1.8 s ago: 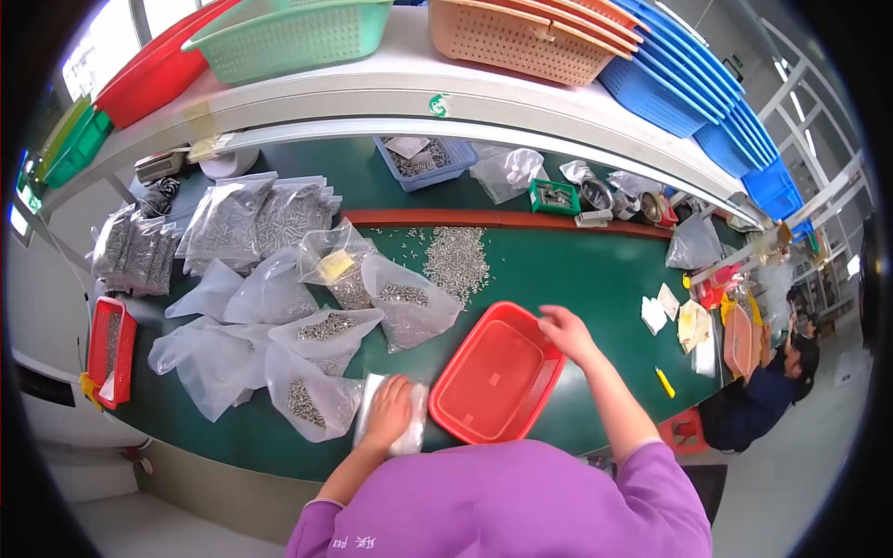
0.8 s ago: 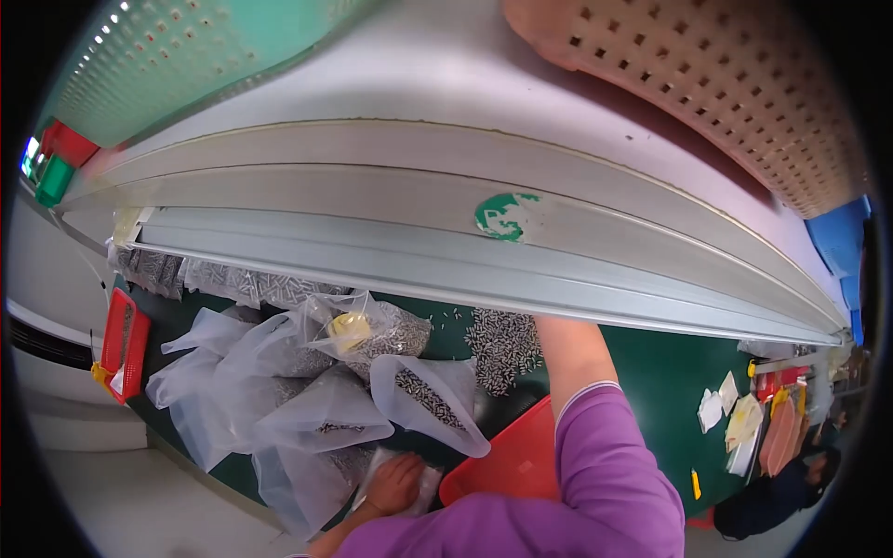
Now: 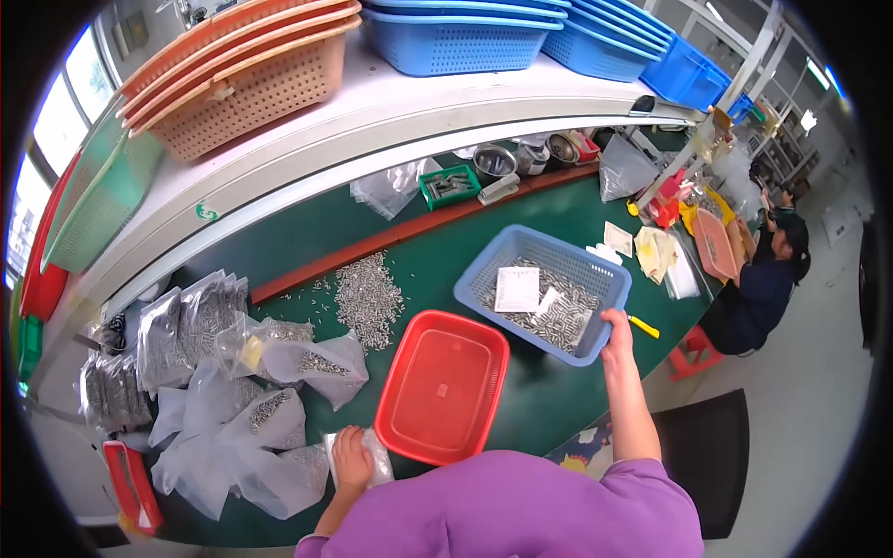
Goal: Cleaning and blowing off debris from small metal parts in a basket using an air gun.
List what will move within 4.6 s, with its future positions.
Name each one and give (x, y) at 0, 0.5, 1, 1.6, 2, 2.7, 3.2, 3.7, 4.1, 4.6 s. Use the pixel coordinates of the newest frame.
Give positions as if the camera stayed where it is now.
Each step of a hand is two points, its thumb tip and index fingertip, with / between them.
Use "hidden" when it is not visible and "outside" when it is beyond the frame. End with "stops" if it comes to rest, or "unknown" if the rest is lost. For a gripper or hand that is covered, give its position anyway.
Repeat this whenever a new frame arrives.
blue perforated basket of metal parts: (543, 294) (561, 300) (560, 295) (560, 295) (560, 295) (564, 293) (555, 294) stops
empty red basket: (442, 388) (443, 389) (422, 392) stops
white paper slip: (518, 289) (560, 301) (558, 296) (552, 296) (606, 256) (630, 270) stops
small translucent label bag: (553, 303) hidden hidden hidden (560, 304) (569, 300) (607, 262) (636, 246) stops
left hand: (364, 449)/(361, 433) (379, 429)/(373, 425) (363, 455)/(343, 442) (392, 472)/(388, 463) (410, 448)/(404, 438) (501, 309)/(478, 278) (497, 308)/(469, 278) (481, 298)/(466, 291) (479, 296)/(467, 291) (485, 295)/(473, 294)
right hand: (604, 311)/(603, 300) (599, 326)/(599, 320) (595, 348)/(628, 334) (562, 311)/(578, 287) (616, 275)/(613, 270) (572, 299)/(566, 284) (615, 281)/(616, 278) (636, 297)/(625, 304) (587, 300)/(594, 279) (540, 339)/(535, 328)

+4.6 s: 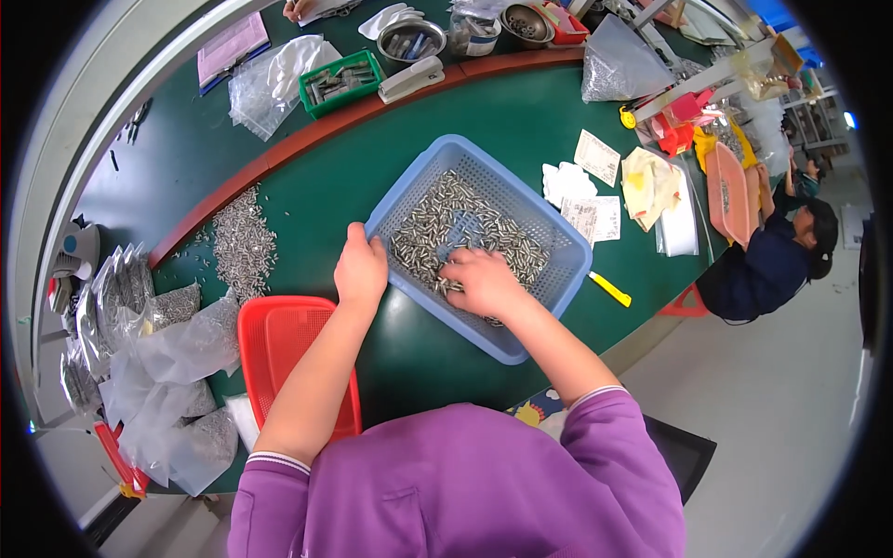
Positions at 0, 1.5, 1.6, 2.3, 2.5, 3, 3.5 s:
blue perforated basket of metal parts: (477, 247) (496, 244) (506, 246) (246, 518) (280, 543) (292, 526) (271, 483)
left hand: (374, 239)/(362, 234) (378, 253)/(366, 239) (384, 266)/(371, 249) outside/(285, 551) outside (333, 552)/(333, 550) (298, 507)/(302, 507)
right hand: (454, 297)/(450, 280) (556, 284)/(564, 265) (568, 285)/(576, 263) (244, 496)/(221, 479) (258, 518)/(246, 510) (257, 508)/(257, 497) (248, 465)/(246, 459)

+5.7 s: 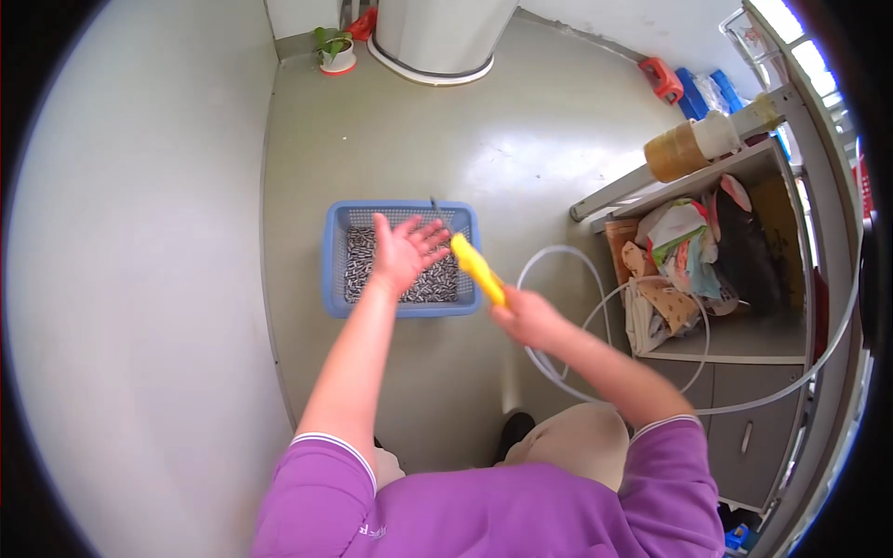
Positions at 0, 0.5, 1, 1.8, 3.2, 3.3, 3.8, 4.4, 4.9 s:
yellow air gun with hose: (476, 266) (477, 303) (507, 306) (506, 310) (496, 315) stops
left hand: (375, 213)/(416, 219) (424, 256)/(419, 252) (420, 296)/(417, 269) (411, 290)/(400, 257) (390, 285)/(363, 257) (388, 284)/(361, 255) (374, 261)/(352, 221) (373, 256)/(360, 226) (396, 272)/(382, 246)
right hand: (492, 312)/(501, 307) (491, 325)/(494, 318) (509, 329)/(517, 328) (509, 334)/(516, 335) (499, 339)/(506, 338) stops

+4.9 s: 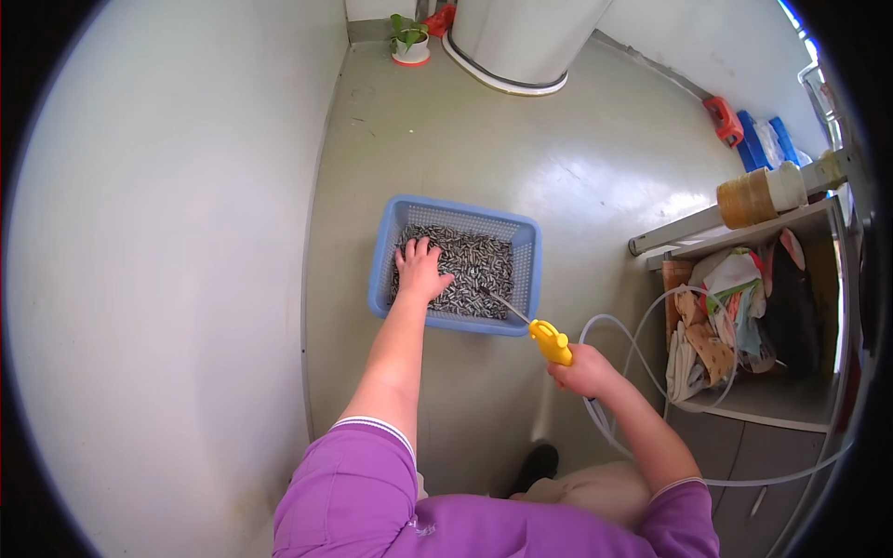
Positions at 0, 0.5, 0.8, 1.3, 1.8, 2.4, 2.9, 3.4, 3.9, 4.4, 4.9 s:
yellow air gun with hose: (551, 342) (552, 345) (553, 346) (554, 346) (552, 347) (560, 350) (566, 352) (564, 348) stops
left hand: (449, 283)/(438, 253) (441, 287)/(436, 259) (461, 308)/(448, 256) (453, 293)/(446, 271) (444, 289)/(444, 268) (464, 298)/(464, 278) (495, 312)/(497, 269) (498, 297)/(507, 260) (484, 282)/(481, 261) (479, 285)/(476, 264) (487, 288)/(479, 268)
right hand: (551, 369)/(557, 372) (552, 371)/(559, 373) (553, 371)/(561, 376) (554, 370)/(561, 377) (556, 373)/(559, 372) (562, 374)/(564, 370) stops

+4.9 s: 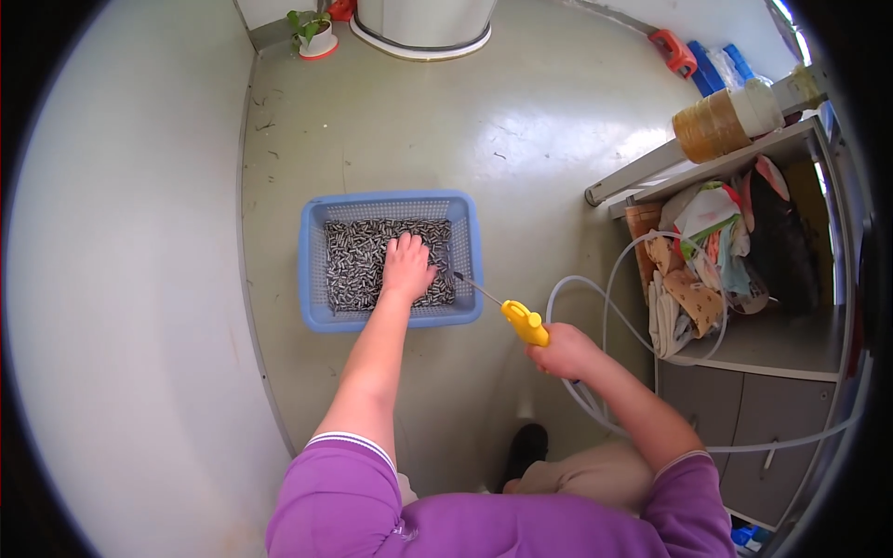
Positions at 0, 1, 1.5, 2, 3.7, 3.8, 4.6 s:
left hand: (435, 272)/(423, 253) (440, 272)/(437, 245) (417, 280)/(410, 257) (416, 300)/(419, 262) (428, 298)/(435, 269) (428, 298)/(434, 270) (428, 278)/(422, 258)

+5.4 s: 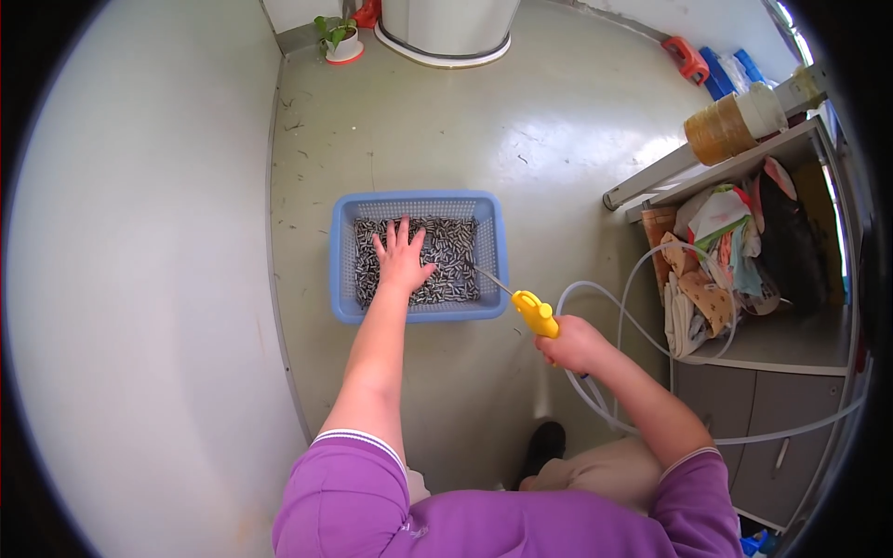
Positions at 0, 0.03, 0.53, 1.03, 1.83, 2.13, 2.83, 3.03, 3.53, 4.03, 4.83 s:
yellow air gun with hose: (536, 314) (535, 315) (532, 315) (525, 316) (521, 319) (516, 321) stops
left hand: (432, 267)/(423, 233) (433, 268)/(423, 233) (420, 262)/(415, 242) (413, 268)/(410, 253) (406, 265)/(406, 260) (409, 263)/(379, 235) (393, 244)/(386, 228) (410, 297)/(376, 260) (402, 274)/(383, 253) (424, 298)/(394, 256) (406, 291)/(383, 263)
right hand: (541, 341)/(546, 345) (540, 342)/(546, 345) (534, 343)/(542, 347) (530, 344)/(538, 349) (523, 348)/(533, 351) (520, 350)/(532, 353) (520, 351)/(529, 353) (517, 352)/(526, 352) (520, 354)/(527, 353) (523, 355)/(532, 355) (524, 357)/(534, 358)

